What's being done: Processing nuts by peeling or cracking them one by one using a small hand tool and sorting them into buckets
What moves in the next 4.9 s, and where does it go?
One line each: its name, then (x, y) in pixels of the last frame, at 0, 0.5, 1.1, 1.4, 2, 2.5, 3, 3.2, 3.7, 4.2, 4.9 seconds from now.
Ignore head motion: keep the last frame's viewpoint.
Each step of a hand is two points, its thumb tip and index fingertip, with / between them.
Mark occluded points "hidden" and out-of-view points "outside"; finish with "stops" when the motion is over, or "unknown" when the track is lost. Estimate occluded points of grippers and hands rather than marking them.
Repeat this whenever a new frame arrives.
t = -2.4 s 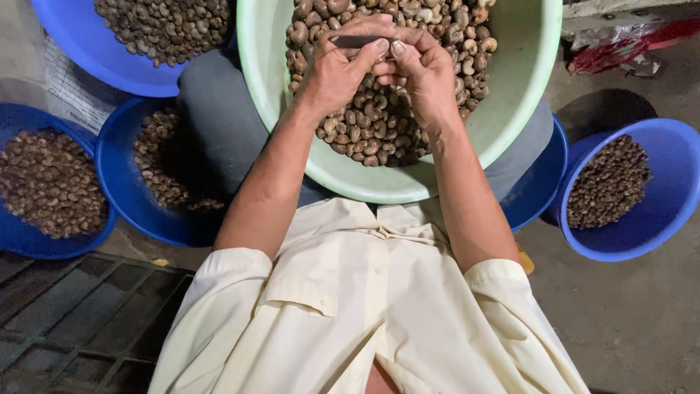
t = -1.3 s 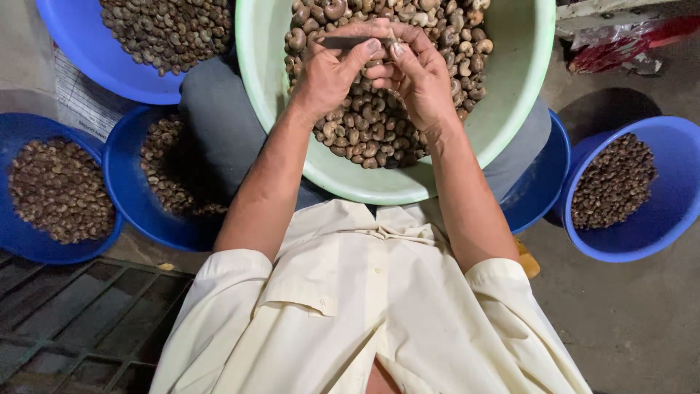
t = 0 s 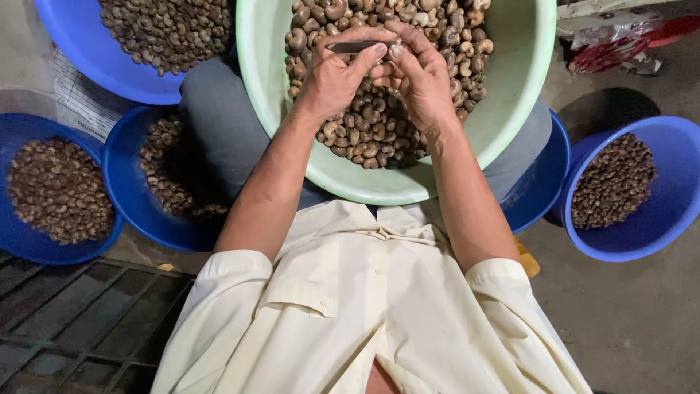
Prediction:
small dark metal blade: (354, 46) (351, 44) (334, 25) (332, 23) (330, 28) (336, 29) (343, 32) (337, 35) (340, 35) (347, 39) (349, 42)
cashew nut: (393, 45) (391, 46) (580, 148) hidden hidden hidden hidden hidden hidden hidden hidden
left hand: (381, 50)/(392, 40) (381, 47)/(390, 37) (357, 25)/(362, 9) (354, 22)/(362, 4) (352, 30)/(356, 14) (355, 34)/(360, 18) (360, 36)/(368, 23) (354, 36)/(360, 20) (358, 37)/(363, 24) (367, 43)/(376, 33) (373, 47)/(382, 36)
right hand: (395, 50)/(389, 25) (400, 54)/(390, 27) (578, 146)/(594, 136) (555, 166)/(579, 151) (394, 79)/(395, 65) (418, 56)/(414, 41) (578, 47)/(590, 25) (437, 63)/(432, 33) (378, 67)/(378, 45) (394, 44)/(389, 32) (390, 48)/(388, 23)

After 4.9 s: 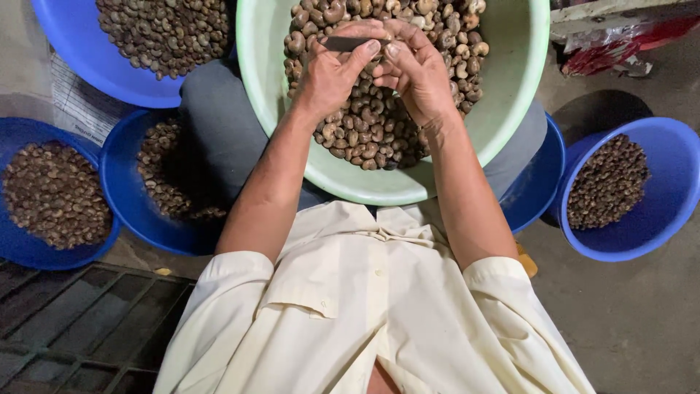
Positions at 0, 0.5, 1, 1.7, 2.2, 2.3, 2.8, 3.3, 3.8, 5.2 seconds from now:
small dark metal blade: (350, 44) (348, 44) (348, 45) (345, 41) (352, 48) (353, 48) (349, 44) (352, 46) (350, 47) (326, 29)
left hand: (374, 48)/(383, 38) (375, 47)/(383, 33) (378, 50)/(387, 37) (370, 42)/(381, 29) (378, 51)/(384, 33) (380, 52)/(387, 36) (374, 45)/(383, 34) (377, 49)/(386, 36) (377, 51)/(387, 40) (357, 30)/(362, 11)
right hand: (391, 49)/(389, 25) (388, 57)/(391, 19) (394, 57)/(402, 26) (386, 61)/(399, 30) (387, 55)/(397, 30) (393, 49)/(396, 31) (392, 53)/(398, 29) (393, 50)/(394, 23) (403, 57)/(391, 19) (505, 100)/(544, 67)

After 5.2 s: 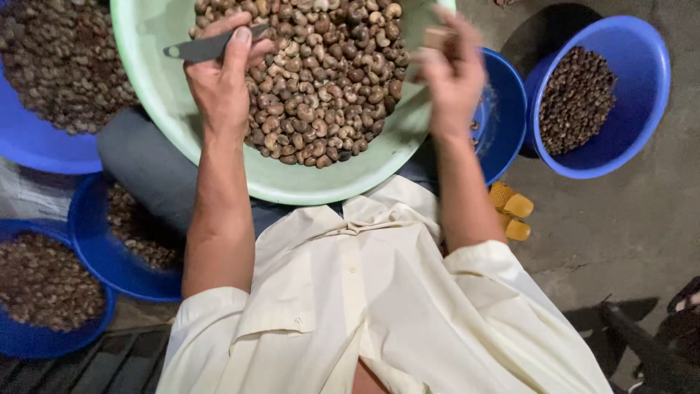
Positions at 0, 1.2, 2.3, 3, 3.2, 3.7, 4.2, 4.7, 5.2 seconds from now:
small dark metal blade: (212, 46) (239, 42) (251, 54) stops
left hand: (244, 36)/(241, 16) (260, 42)/(260, 28) (278, 57)/(285, 45) (277, 55)/(283, 44) (267, 47)/(273, 34) (273, 51)/(279, 39) (275, 50)/(280, 37) (276, 54)/(281, 40) (270, 49)/(277, 35)
right hand: (422, 57)/(444, 11) (311, 121)/(299, 99) (292, 65)/(287, 25) (289, 67)/(285, 32) (291, 70)/(284, 33) (296, 63)/(288, 28) (304, 58)/(285, 36) (300, 53)/(285, 34) (305, 53)/(293, 25)

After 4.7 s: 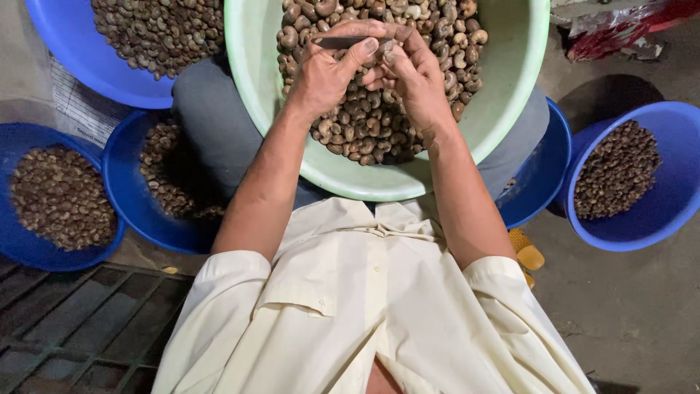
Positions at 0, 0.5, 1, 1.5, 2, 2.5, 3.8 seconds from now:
small dark metal blade: (346, 43) (344, 40) (332, 28) (332, 28) (332, 27) (334, 27) (341, 38)
cashew nut: (387, 47) (387, 46) (541, 70) hidden hidden hidden hidden
left hand: (371, 46)/(380, 35) (369, 40)/(380, 30) (355, 30)/(362, 15) (353, 32)/(360, 22) (351, 31)/(355, 22) (355, 31)/(360, 16) (366, 42)/(376, 30)
right hand: (390, 52)/(380, 30) (394, 53)/(389, 24) (525, 74)/(553, 52) (567, 144)/(593, 129) (389, 76)/(390, 57) (384, 52)/(382, 34) (390, 46)/(386, 23)

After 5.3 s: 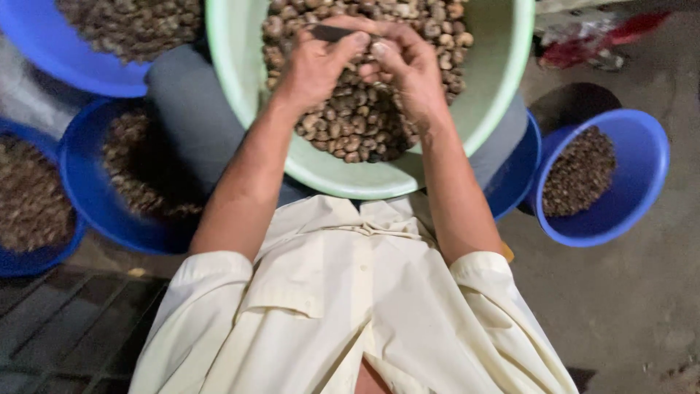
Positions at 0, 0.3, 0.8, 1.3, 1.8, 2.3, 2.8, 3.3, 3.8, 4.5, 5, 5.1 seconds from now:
small dark metal blade: (336, 34) (334, 34) (319, 21) (322, 18) (321, 18) (317, 22) (331, 32) (332, 35) (328, 33) (325, 29) (328, 31) (329, 33)
cashew nut: (375, 42) (380, 38) (509, 61) hidden hidden hidden hidden hidden hidden hidden hidden hidden
cashew nut: hidden hidden hidden hidden hidden (367, 43) (370, 39) (381, 35) (382, 33) (374, 38) stops
left hand: (359, 40)/(370, 33) (362, 39)/(370, 27) (345, 24)/(350, 9) (346, 22)/(356, 39) (342, 22)/(348, 26) (342, 22)/(351, 10) (355, 37)/(364, 25) (359, 41)/(369, 29) (357, 34)/(370, 25) stops
right hand: (379, 50)/(372, 31) (389, 44)/(374, 27) (505, 60)/(521, 43) (549, 144)/(559, 136) (356, 113)/(342, 94) (376, 46)/(366, 36) (373, 48)/(370, 21) (390, 40)/(373, 19) (392, 40)/(374, 14) (377, 50)/(378, 21) stops

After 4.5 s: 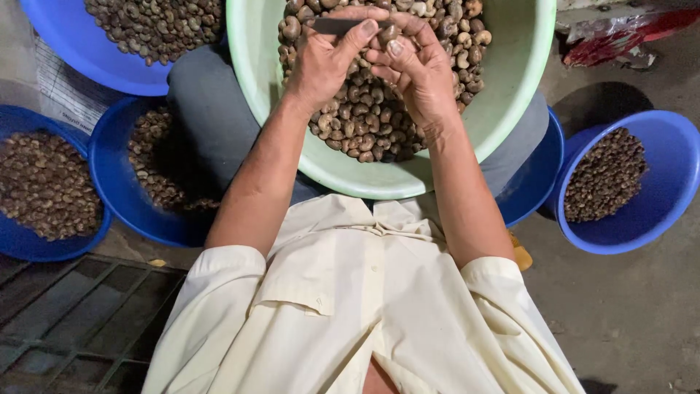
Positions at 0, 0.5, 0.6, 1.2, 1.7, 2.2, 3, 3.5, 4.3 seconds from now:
small dark metal blade: (340, 26) (343, 28) (344, 30) (358, 42) (357, 44) (352, 36) (330, 17) (329, 17) (334, 22)
left hand: (372, 29)/(383, 17) (372, 30)/(385, 19) (372, 31)/(385, 20) (380, 50)/(390, 41) (382, 53)/(389, 43) (376, 41)/(386, 30) (354, 20)/(360, 10) (351, 17)/(355, 1) (357, 19)/(363, 9)
right hand: (392, 47)/(394, 17) (394, 46)/(395, 18) (392, 48)/(395, 20) (386, 53)/(395, 26) (382, 56)/(407, 7) (387, 59)/(407, 8) (547, 151)/(564, 145) (397, 113)/(386, 78) (378, 51)/(376, 46)

